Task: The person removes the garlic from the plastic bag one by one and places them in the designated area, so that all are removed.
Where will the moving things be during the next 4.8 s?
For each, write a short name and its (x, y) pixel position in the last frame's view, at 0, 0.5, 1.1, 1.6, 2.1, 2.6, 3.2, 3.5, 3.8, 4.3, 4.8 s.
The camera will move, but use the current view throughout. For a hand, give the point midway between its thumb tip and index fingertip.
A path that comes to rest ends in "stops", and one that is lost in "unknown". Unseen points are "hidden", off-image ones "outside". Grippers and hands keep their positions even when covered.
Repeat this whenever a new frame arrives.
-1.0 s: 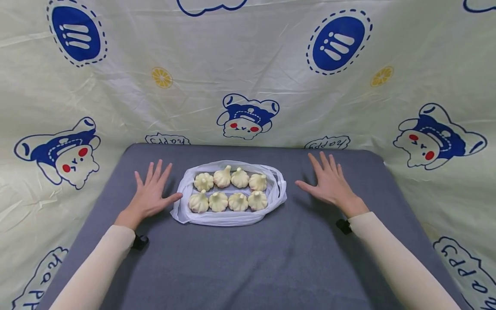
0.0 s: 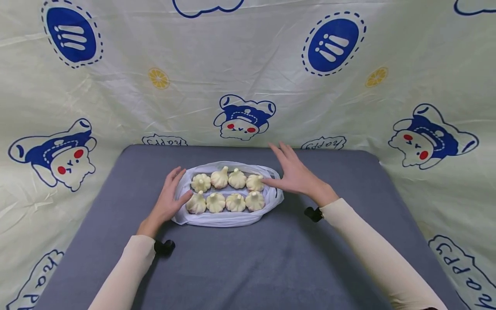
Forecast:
white garlic bulb: (201, 183) (201, 183) (201, 183) (201, 183) (201, 183) (201, 183) (199, 183) (200, 185) (201, 185) (201, 182) (206, 174)
left hand: (199, 180) (202, 184) (207, 191) (206, 191) stops
right hand: (273, 161) (251, 158) (231, 165) (222, 170) (215, 171) (210, 174) (208, 182) (211, 181) (209, 183) (209, 181) (217, 171)

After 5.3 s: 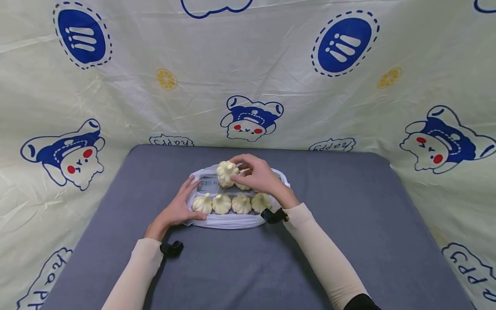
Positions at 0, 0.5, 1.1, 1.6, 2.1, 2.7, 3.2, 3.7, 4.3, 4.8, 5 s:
white garlic bulb: (227, 171) (250, 182) (278, 179) (296, 174) (304, 176) (303, 180) (301, 184) stops
right hand: (239, 170) (263, 182) (292, 179) (309, 174) (316, 176) (315, 179) (313, 181) stops

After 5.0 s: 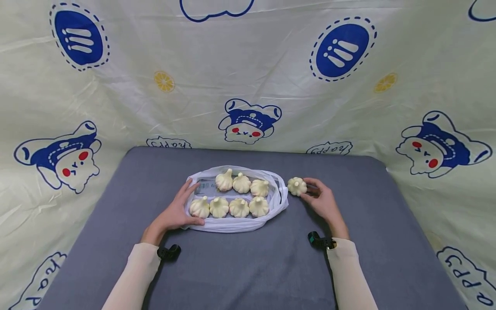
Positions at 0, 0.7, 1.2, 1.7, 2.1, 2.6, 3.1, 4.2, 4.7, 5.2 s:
right hand: (310, 186) (314, 181) (306, 174) (268, 175) (234, 185) (217, 190) (209, 193) (205, 197) (200, 194) (203, 197)

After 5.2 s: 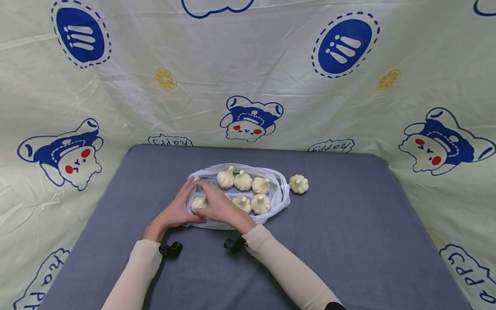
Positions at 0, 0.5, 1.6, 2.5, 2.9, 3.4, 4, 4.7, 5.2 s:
white garlic bulb: (200, 205) (201, 206) (202, 204) (213, 191) (233, 190) (253, 185) (274, 178) (290, 175) (305, 173)
right hand: (205, 195) (209, 199) (210, 202) (225, 191) (244, 187) (264, 185) (285, 178) (301, 175) (316, 173)

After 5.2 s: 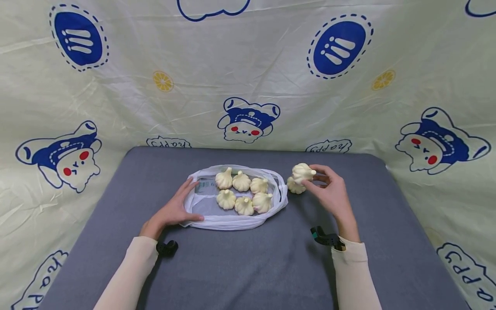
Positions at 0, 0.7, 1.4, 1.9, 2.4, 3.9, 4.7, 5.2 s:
white garlic bulb: (302, 173) (315, 176) (316, 179) (315, 183) stops
right hand: (313, 173) (325, 175) (327, 178) (326, 182) stops

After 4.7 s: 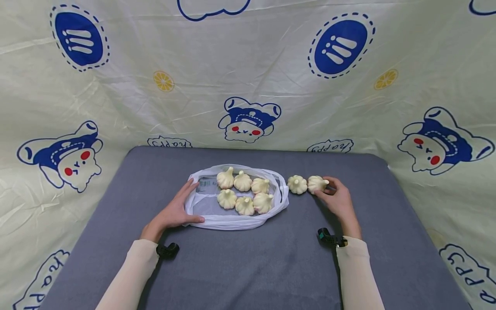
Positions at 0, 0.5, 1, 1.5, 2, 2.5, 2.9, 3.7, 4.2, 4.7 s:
right hand: (327, 183) (327, 183) (331, 181) (331, 172) (305, 163) (270, 167) (249, 177) (232, 191) (227, 195) (228, 196)

